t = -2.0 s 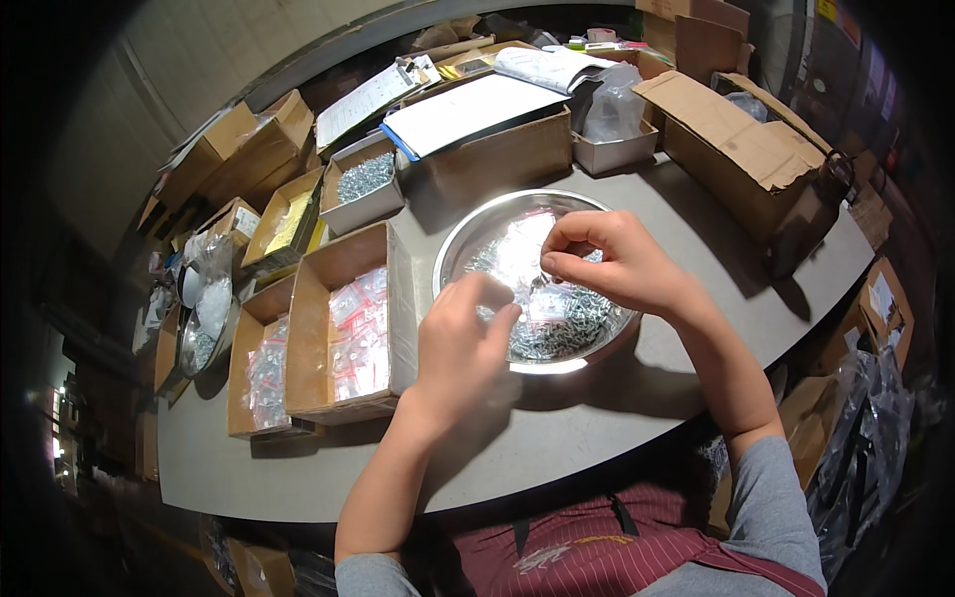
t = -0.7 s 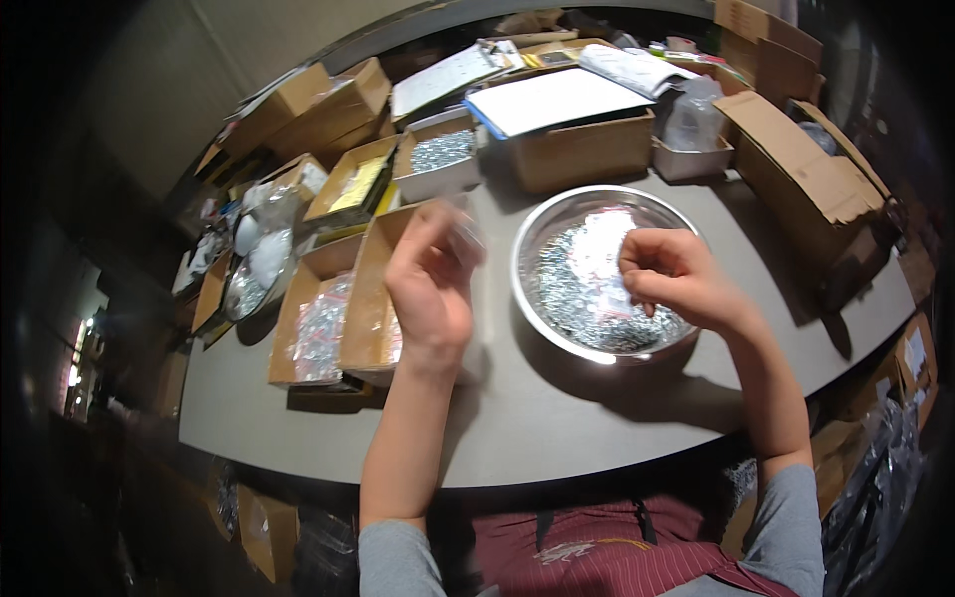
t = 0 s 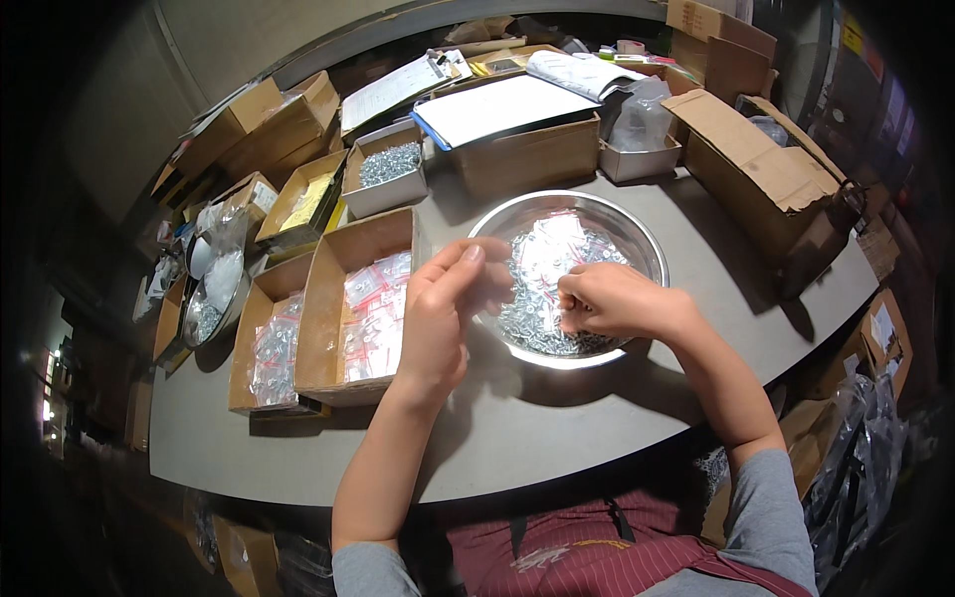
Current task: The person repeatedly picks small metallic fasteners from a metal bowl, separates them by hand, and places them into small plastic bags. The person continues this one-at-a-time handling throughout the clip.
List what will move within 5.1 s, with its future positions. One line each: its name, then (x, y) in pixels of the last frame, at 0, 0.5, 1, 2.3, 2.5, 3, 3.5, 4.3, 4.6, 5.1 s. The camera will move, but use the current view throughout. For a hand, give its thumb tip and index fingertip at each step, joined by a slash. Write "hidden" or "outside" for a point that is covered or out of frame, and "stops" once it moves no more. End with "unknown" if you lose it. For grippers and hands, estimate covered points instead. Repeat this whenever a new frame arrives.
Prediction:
small clear zip bag: (552, 310) (542, 298) (547, 303) (527, 300) (539, 312) (538, 314) (542, 294) (543, 305) (542, 312) (535, 309)
left hand: (470, 250)/(500, 252) (526, 298)/(523, 267) (527, 293)/(520, 278) (514, 288)/(512, 265) (542, 304)/(531, 307) (539, 309)/(528, 306) (541, 308)/(534, 272) (556, 320)/(543, 282) (561, 326)/(547, 286) (547, 319)/(541, 286)
right hand: (570, 321)/(578, 306) (562, 289)/(576, 279) (564, 296)/(567, 280) (548, 309)/(556, 301) (547, 320)/(558, 311) (551, 302)/(572, 297) (556, 276)/(578, 288) (583, 296)/(562, 282) (577, 292)/(558, 272) (600, 324)/(590, 320)

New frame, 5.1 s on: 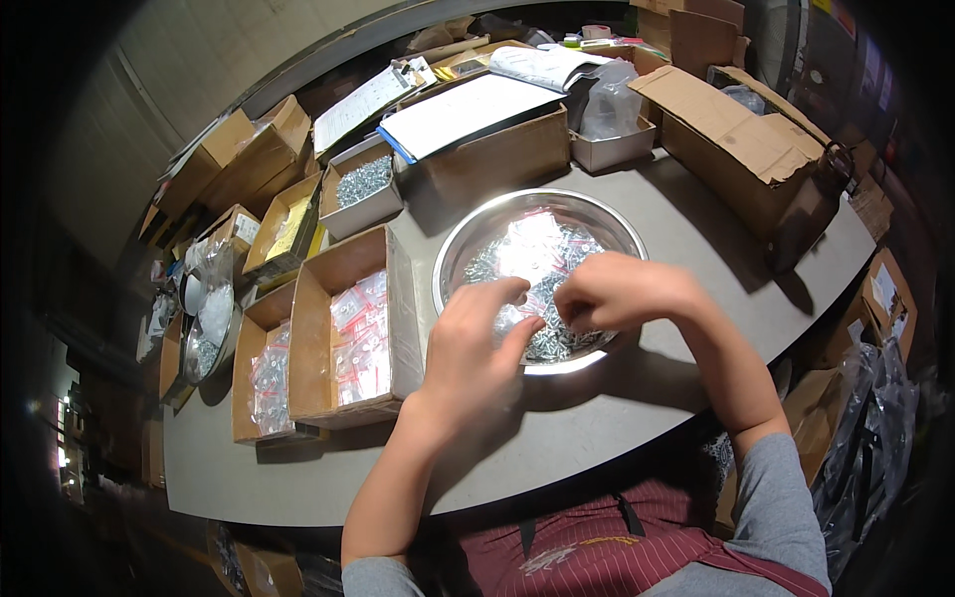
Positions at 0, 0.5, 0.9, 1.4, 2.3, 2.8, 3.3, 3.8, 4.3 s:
small clear zip bag: (518, 313) (520, 310) (525, 315) (522, 317) (525, 310) (523, 317) (520, 319) (524, 312) (226, 317)
left hand: (532, 322)/(522, 289) (535, 323)/(524, 290) (542, 329)/(530, 290) (542, 325)/(528, 287) (535, 324)/(524, 290) (519, 303)/(513, 280) (511, 302)/(512, 307) (519, 306)/(516, 308) (282, 261)/(279, 244)
right hand: (589, 321)/(579, 317) (583, 281)/(556, 263) (575, 288)/(527, 253) (548, 303)/(544, 286) (548, 299)/(539, 288) (539, 308)/(530, 296) (532, 303)/(529, 287) (534, 311)/(540, 304) (543, 335)/(548, 314)

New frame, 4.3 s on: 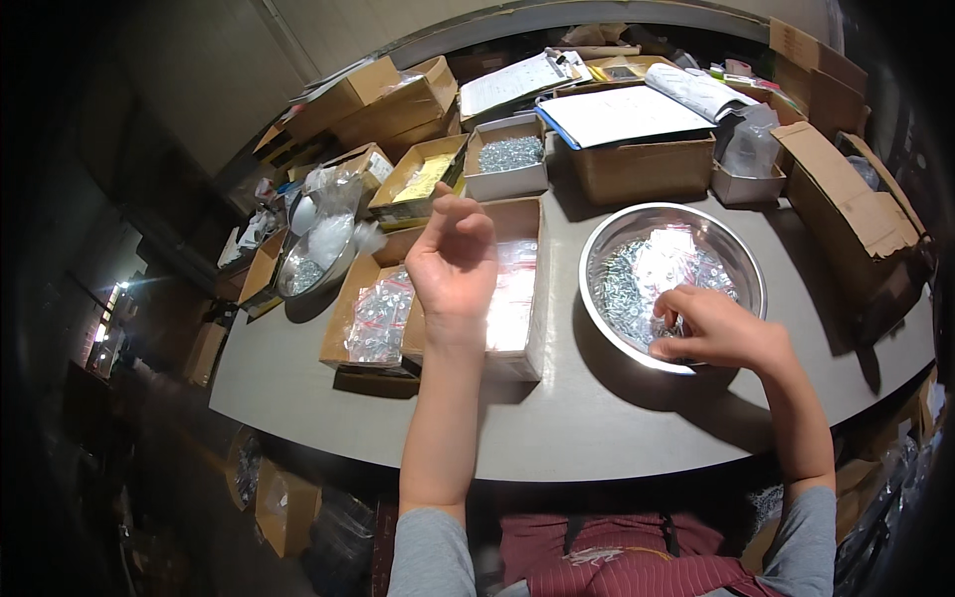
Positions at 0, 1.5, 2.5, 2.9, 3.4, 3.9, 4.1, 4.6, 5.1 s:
small clear zip bag: hidden (655, 309) (658, 288) (653, 290) (648, 304) (662, 308) (664, 307) (650, 302) (650, 298)
left hand: (444, 200)/(445, 184) (645, 300)/(642, 278) (655, 302)/(654, 274) (655, 306)/(654, 274) (665, 315)/(653, 281) (679, 333)/(668, 288) (678, 331)/(669, 287) (661, 320)/(658, 286) (659, 320)/(655, 289)
right hand: (663, 339)/(670, 322) (669, 318)/(667, 313) (672, 287)/(688, 296) (671, 295)/(688, 308) (689, 318)/(684, 312) (693, 306)/(675, 279) (691, 300)/(673, 265) (684, 350)/(690, 348) (685, 343)/(686, 339)

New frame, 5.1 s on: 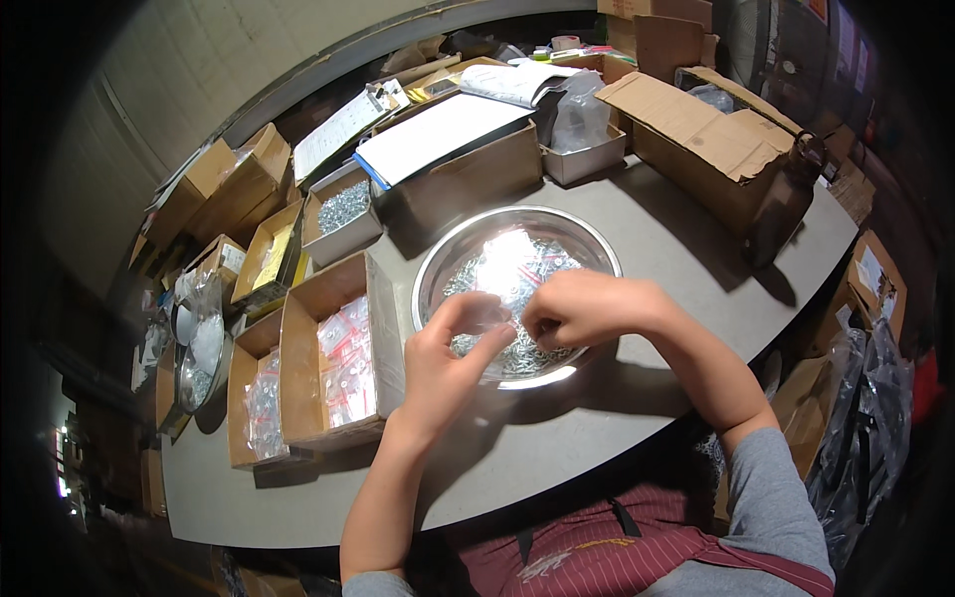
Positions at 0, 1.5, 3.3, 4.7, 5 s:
small clear zip bag: (489, 316) (491, 338) hidden hidden hidden
small clear zip bag: hidden hidden (516, 247) (523, 264) (513, 309)
left hand: (505, 335)/(494, 304) (486, 326)/(487, 328) (513, 297)/(510, 287) (519, 298)/(514, 306) (509, 304)/(506, 313)
right hand: (550, 343)/(551, 337) (501, 323)/(494, 306) (561, 266)/(544, 243) (557, 289)/(546, 263) (516, 314)/(531, 312)

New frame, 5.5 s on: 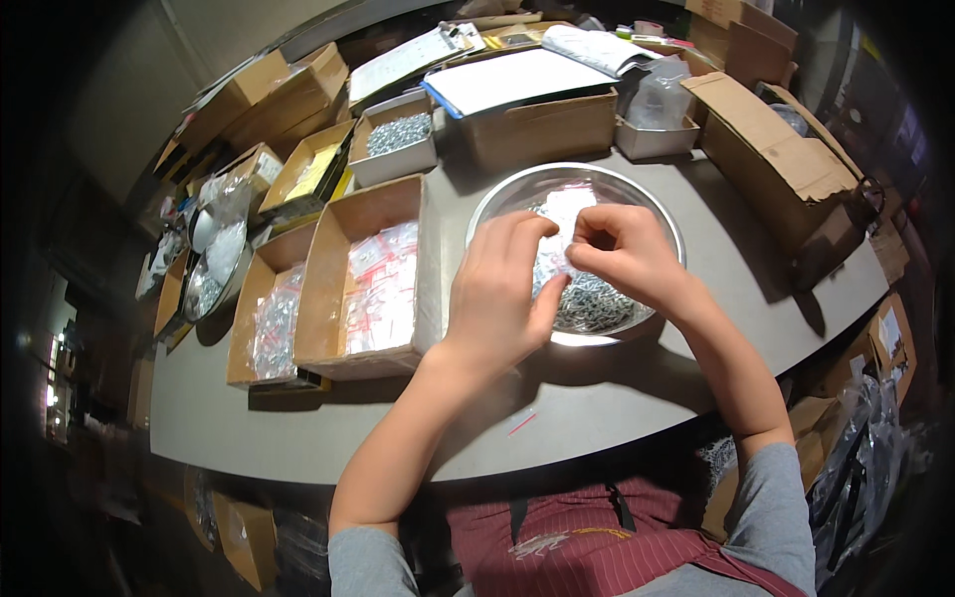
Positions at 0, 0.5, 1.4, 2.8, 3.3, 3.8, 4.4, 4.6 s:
small clear zip bag: (557, 257) (552, 261) (571, 276) (570, 262) (557, 286) hidden hidden hidden
small clear zip bag: (515, 410) (515, 410) (515, 410) (515, 410) (515, 410) (515, 410) (467, 339) (476, 324)
left hand: (560, 276)/(550, 238) (558, 275)/(556, 240) (588, 302)/(577, 256) (554, 270)/(561, 248) (552, 265)/(544, 268) (367, 180)/(378, 169) (474, 228)/(486, 207) (539, 267)/(536, 232)
right hand: (578, 252)/(595, 254) (586, 312)/(599, 302) (598, 270)/(577, 250) (588, 247)/(582, 239) (565, 277)/(568, 272) (558, 339)/(555, 324) (506, 394)/(495, 379) (542, 261)/(541, 254)

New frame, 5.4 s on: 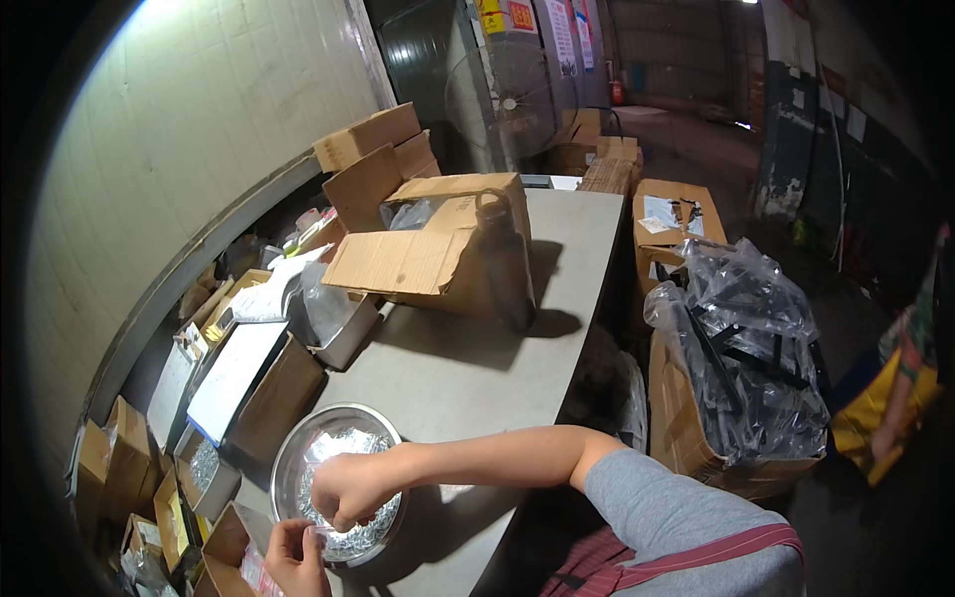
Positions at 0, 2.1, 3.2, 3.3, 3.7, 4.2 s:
small clear zip bag: (318, 530) (315, 471) (334, 495) (328, 505) (343, 516) (345, 528)
left hand: (310, 530)/(304, 519) (356, 485)/(332, 480) (346, 509)/(322, 502) (345, 515)/(319, 508) (362, 523)/(335, 511) (366, 520)/(344, 503)

